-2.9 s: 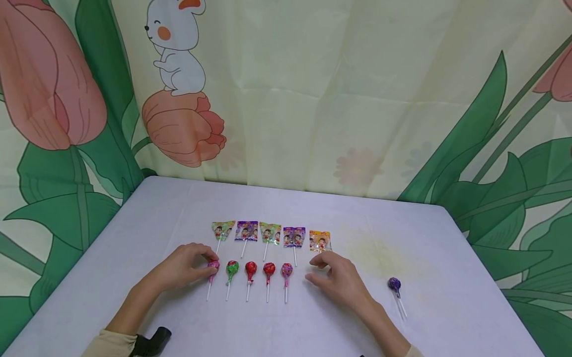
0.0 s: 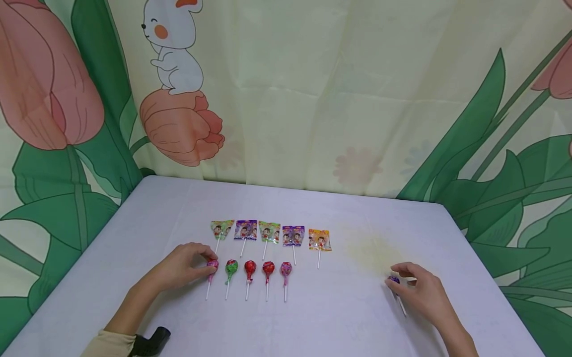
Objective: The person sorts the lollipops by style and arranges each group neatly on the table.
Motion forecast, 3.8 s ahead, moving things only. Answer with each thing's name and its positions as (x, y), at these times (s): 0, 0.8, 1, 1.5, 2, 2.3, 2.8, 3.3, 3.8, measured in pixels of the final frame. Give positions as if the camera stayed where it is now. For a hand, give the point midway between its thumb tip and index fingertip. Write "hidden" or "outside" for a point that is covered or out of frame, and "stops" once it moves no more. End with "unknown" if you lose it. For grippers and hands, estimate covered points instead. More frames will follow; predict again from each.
purple round lollipop: (395, 286) (395, 286) (394, 285) (385, 282) (369, 277) (356, 277) (343, 276) (332, 275) hidden
right hand: (393, 277) (392, 282) (391, 282) (382, 279) (367, 276) (355, 275) (342, 273) (330, 273) unknown

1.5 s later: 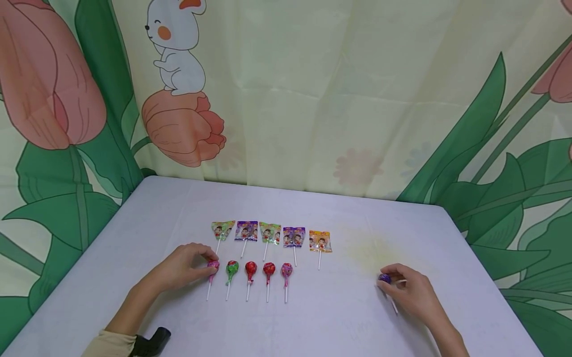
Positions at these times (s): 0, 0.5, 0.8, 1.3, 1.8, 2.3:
purple round lollipop: (386, 284) (370, 279) (357, 279) (344, 277) (333, 276) hidden
right hand: (383, 280) (367, 277) (356, 277) (343, 275) (331, 275) unknown

